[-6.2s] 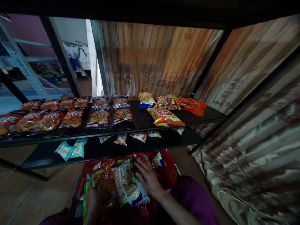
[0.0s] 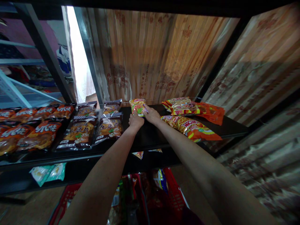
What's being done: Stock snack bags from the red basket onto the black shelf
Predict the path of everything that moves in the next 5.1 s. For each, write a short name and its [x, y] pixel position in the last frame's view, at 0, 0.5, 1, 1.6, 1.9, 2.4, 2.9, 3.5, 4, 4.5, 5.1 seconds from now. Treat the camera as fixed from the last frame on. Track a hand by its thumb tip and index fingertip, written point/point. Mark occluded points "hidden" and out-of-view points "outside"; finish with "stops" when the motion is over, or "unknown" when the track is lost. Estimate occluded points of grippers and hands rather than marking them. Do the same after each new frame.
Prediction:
yellow snack bag with blue ends: [139, 107] [140, 108] [140, 109] [140, 110] [138, 109] [139, 109] [141, 109] [140, 109] [145, 106] [140, 103] [147, 107]
right hand: [144, 111]/[144, 105] [146, 112]/[147, 104] [151, 114]/[149, 107] [150, 116]/[147, 108] [144, 110]/[141, 107] [141, 112]/[139, 106] [147, 115]/[149, 106] [149, 116]/[148, 109] [152, 111]/[150, 108] [140, 130]/[134, 128] [167, 106]/[165, 101]

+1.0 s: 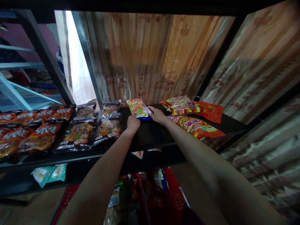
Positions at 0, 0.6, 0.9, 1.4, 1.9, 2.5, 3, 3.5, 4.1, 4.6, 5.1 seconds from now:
yellow snack bag with blue ends: [139, 109] [138, 110] [136, 109] [137, 109] [139, 109] [139, 109] [143, 106] [138, 103] [145, 107] [142, 107] [141, 108]
right hand: [150, 113]/[148, 107] [148, 115]/[145, 108] [142, 110]/[140, 107] [139, 112]/[137, 107] [146, 114]/[147, 106] [147, 115]/[146, 109] [150, 111]/[148, 108] [138, 129]/[132, 128] [165, 106]/[163, 101] [158, 116]/[159, 115] [153, 118]/[154, 114]

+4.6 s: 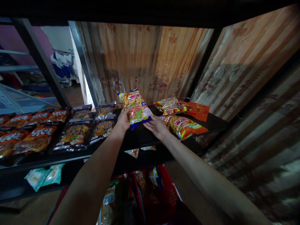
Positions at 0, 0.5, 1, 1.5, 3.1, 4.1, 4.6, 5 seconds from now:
left hand: [131, 106]/[129, 104] [133, 104]/[131, 104] [133, 105]/[128, 101] [138, 111]/[131, 101] [124, 98]/[124, 99] unknown
right hand: [150, 116]/[151, 115] [146, 118]/[147, 114] [145, 115]/[146, 114] [146, 87]/[147, 91] [145, 98]/[143, 105] [133, 110]/[137, 106] [132, 109]/[135, 108] [131, 109]/[134, 110]

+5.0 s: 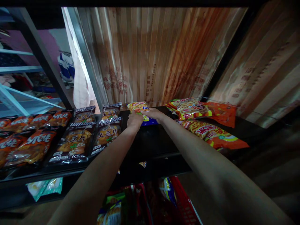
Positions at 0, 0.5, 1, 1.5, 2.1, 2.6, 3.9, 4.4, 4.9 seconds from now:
yellow snack bag with blue ends: [142, 112] [140, 112] [139, 113] [139, 113] [139, 113] [136, 115] stops
yellow snack bag with blue ends: [111, 216] [111, 216] [111, 216] [111, 216] [111, 216] [111, 216] [111, 216] [111, 216] outside
left hand: [141, 114]/[136, 111] [139, 115]/[134, 112] [138, 115]/[133, 114] [137, 115]/[132, 114] [138, 116]/[133, 115] [147, 158]/[151, 146] outside/[90, 221] outside/[100, 223] outside
right hand: [139, 112]/[142, 112] [137, 113]/[141, 112] [136, 113]/[140, 112] [135, 114]/[139, 113] [137, 114]/[143, 112] [143, 115]/[148, 107] [143, 121]/[142, 114] [133, 188]/[126, 172] outside

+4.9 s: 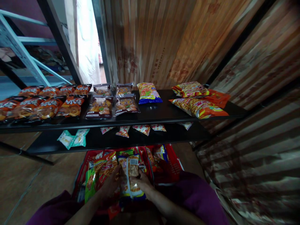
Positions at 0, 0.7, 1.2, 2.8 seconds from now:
yellow snack bag with blue ends: [131, 179] [127, 163] hidden [131, 155]
right hand: [130, 178]/[131, 168] [128, 175]/[129, 161] [142, 149]/[140, 146] [145, 157]/[147, 159]

